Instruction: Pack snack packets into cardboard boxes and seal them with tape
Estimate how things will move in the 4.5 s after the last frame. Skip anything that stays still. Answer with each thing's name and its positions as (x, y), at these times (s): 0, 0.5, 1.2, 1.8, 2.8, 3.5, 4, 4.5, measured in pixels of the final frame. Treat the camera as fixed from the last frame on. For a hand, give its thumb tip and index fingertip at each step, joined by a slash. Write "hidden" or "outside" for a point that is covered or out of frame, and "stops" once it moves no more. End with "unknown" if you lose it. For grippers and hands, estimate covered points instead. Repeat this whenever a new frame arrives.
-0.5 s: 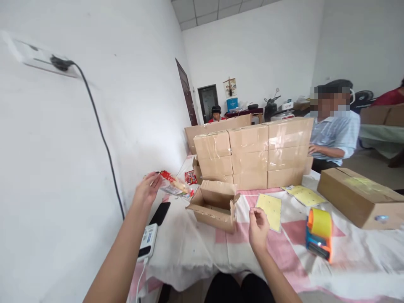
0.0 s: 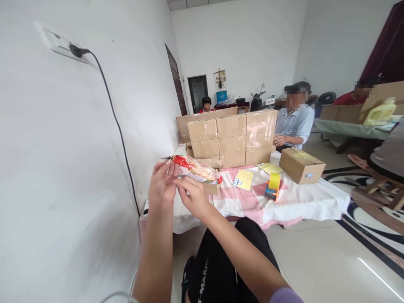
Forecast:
cardboard box with ragged flaps: (211, 185) (211, 185) (211, 185) (211, 185) (211, 185) (211, 185) (203, 180) (210, 183)
red and clear snack packet: (194, 169) (190, 180) (164, 193) (148, 210) (158, 205) (187, 166) (205, 147) (201, 171)
left hand: (170, 162)/(161, 165) (165, 172)/(155, 175) (143, 193)/(135, 196) (133, 218)/(128, 224) (150, 209)/(143, 215) (183, 170)/(177, 174) (186, 171)/(180, 167) (189, 176)/(190, 172)
right hand: (180, 186)/(169, 182) (174, 194)/(166, 193) (181, 212)/(176, 212) (185, 212)/(181, 213) (205, 232)/(202, 233) (207, 196)/(211, 171) (211, 158)/(213, 152) (210, 174)/(208, 173)

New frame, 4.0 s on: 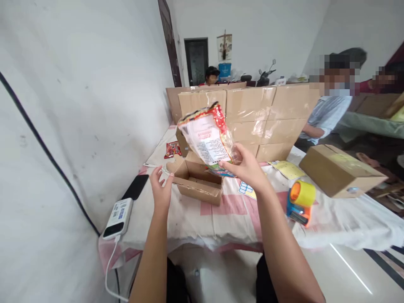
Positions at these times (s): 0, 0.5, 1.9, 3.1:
cardboard box with ragged flaps: (198, 183) (208, 184) (207, 183) (211, 187)
red and clear snack packet: (208, 140) (198, 174) (208, 178) hidden
left hand: (173, 175)/(164, 167) (178, 181)/(180, 174) (177, 179)/(185, 172) (192, 177)/(197, 165)
right hand: (219, 162)/(223, 149) (212, 180)/(208, 178) (230, 170)/(231, 164) (226, 179)/(225, 168)

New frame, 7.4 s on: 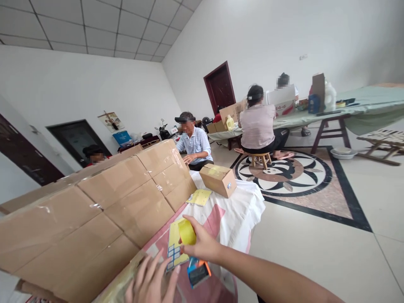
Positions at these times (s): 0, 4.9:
orange and blue dispenser with yellow tape: (193, 252) (209, 229)
right hand: (180, 252)/(183, 217) outside

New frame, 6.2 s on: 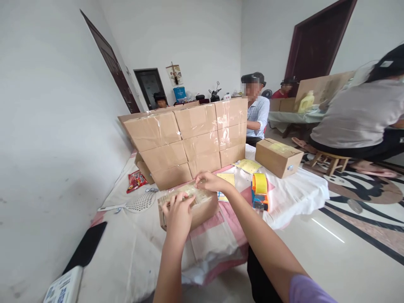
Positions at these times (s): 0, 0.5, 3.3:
cardboard box with ragged flaps: (189, 205) (188, 206) (333, 166)
right hand: (196, 187)/(197, 187) (196, 181)/(199, 183) (345, 196)/(369, 170)

